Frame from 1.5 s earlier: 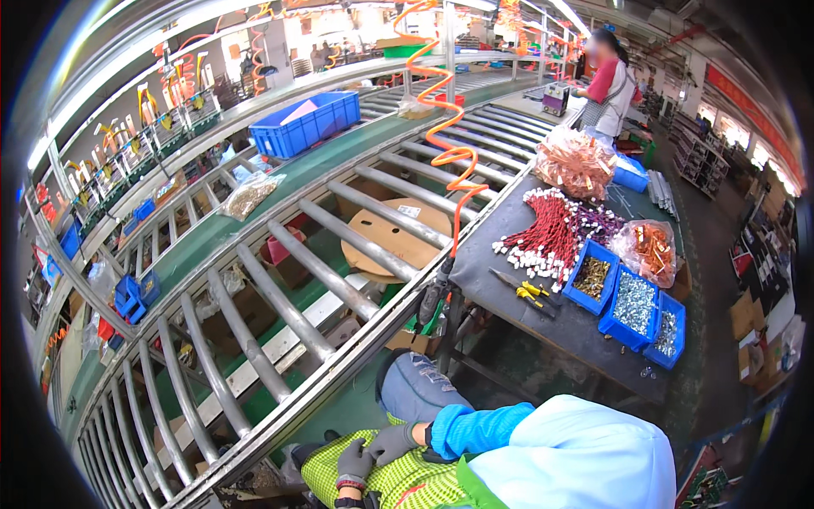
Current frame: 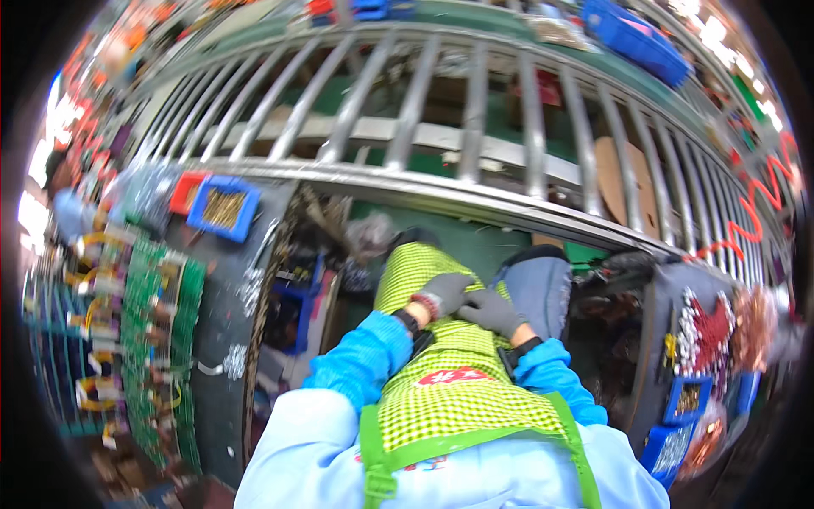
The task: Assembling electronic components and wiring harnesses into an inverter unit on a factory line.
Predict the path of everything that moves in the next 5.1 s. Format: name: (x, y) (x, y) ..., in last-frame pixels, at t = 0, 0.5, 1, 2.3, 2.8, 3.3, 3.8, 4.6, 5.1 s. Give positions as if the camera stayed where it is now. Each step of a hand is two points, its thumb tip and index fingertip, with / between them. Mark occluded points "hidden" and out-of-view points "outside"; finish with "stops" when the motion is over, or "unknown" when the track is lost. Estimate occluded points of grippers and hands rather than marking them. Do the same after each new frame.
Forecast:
left hand: (470, 295)/(472, 281) (482, 295)/(489, 282) (467, 290)/(472, 277) (467, 291)/(473, 277) (460, 285)/(464, 276) stops
right hand: (460, 313)/(459, 306) (473, 308)/(478, 304) (466, 309)/(469, 305) stops

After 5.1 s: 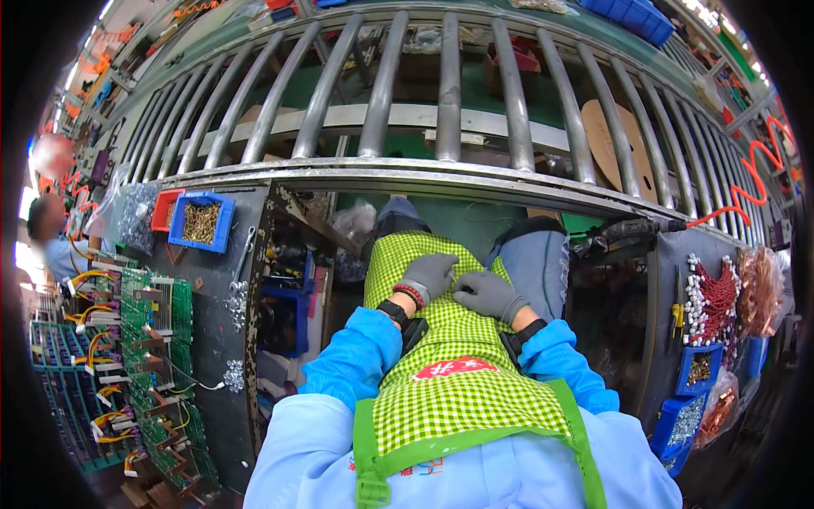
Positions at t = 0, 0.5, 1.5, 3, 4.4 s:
open inverter chassis with purple panel: (100, 167) (100, 167) (100, 167) (100, 167) (186, 97)
gray pallet board: hidden hidden hidden (137, 129) (271, 76)
left hand: (452, 272)/(454, 260) (453, 272)/(456, 259) (455, 272)/(458, 260) (448, 255)/(451, 240) (256, 110)/(247, 109)
right hand: (458, 297)/(461, 292) (457, 296)/(461, 290) (459, 296)/(462, 290) (460, 296)/(463, 290) (633, 238)/(652, 216)

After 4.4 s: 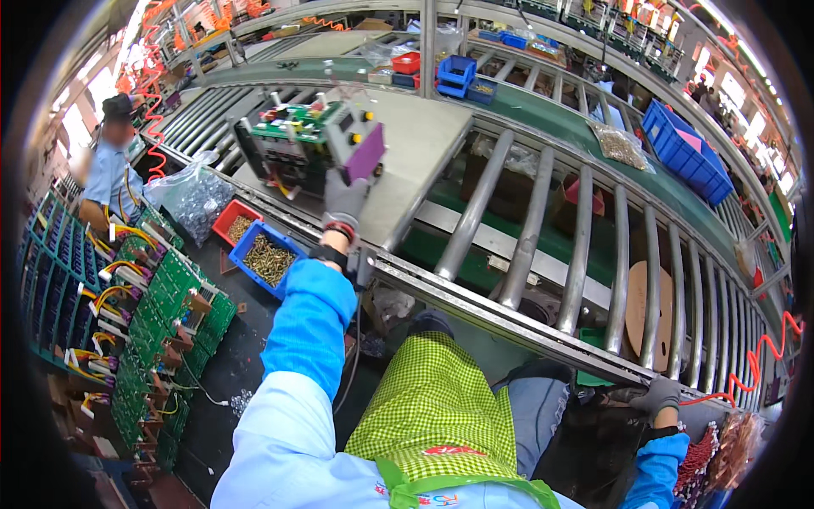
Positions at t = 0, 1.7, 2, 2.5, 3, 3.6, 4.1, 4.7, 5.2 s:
open inverter chassis with purple panel: (309, 143) (618, 270) stops
gray pallet board: (388, 159) (538, 251) stops
pneumatic screwdriver with orange hose: (630, 397) (608, 414) (597, 416) (570, 422) (553, 422) (535, 422) (530, 423) (535, 423) (542, 406)
small brass screw: hidden hidden hidden hidden hidden hidden (520, 348) (531, 346) (548, 305)
left hand: (359, 178)/(350, 171) (292, 250)/(280, 228) (283, 257)/(280, 256) (273, 243)/(267, 239) (274, 231)/(270, 237) (484, 309)/(490, 306) (515, 315)/(523, 317) (534, 328)/(540, 322) (530, 305)/(530, 304)
right hand: (633, 401)/(656, 384) (590, 461)/(586, 428) (571, 467)/(568, 435) (549, 466)/(553, 437) (535, 466)/(538, 437) (518, 471)/(524, 440) (516, 467)/(521, 441) (521, 465)/(523, 443) (530, 449)/(532, 430)

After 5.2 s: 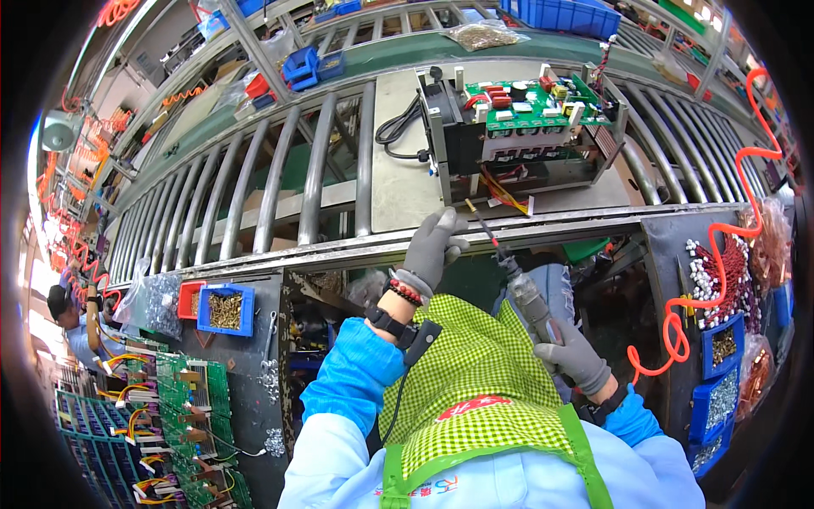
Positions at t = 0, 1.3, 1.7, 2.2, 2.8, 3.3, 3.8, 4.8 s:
open inverter chassis with purple panel: (521, 134) (521, 134) (521, 134) (521, 134) (521, 134) (521, 134) (521, 134) (484, 140)
pneumatic screwdriver with orange hose: (529, 300) (527, 285) (523, 279) (508, 276) (505, 278) (511, 277) (633, 267) (625, 243)
left hand: (449, 213)/(455, 212) (475, 215)/(458, 209) (478, 216)/(458, 206) (476, 217)/(461, 210) (464, 214)/(450, 203) (458, 213)/(444, 205) (445, 217)/(429, 213) (500, 206)/(513, 191)
right hand: (538, 349)/(533, 329) (531, 322)/(531, 309) (528, 315)/(527, 306) (526, 292)/(509, 311) (506, 291)/(499, 312) (507, 328)/(512, 317) (647, 282)/(651, 263) (694, 245)/(698, 233)

